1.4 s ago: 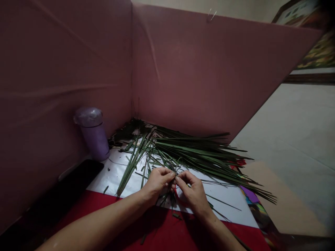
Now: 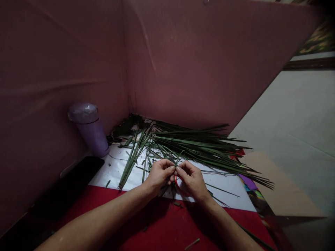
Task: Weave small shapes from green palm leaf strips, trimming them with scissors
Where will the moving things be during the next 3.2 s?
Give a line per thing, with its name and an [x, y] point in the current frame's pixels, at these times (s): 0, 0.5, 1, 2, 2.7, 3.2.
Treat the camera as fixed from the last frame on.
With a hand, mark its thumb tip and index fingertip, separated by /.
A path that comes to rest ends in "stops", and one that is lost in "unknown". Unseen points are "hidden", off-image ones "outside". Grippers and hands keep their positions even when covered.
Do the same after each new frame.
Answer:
right hand: [177, 167]/[177, 173] [178, 168]/[178, 174] [179, 168]/[178, 174] [178, 175]/[175, 173] [179, 172]/[178, 175] [179, 172]/[178, 174]

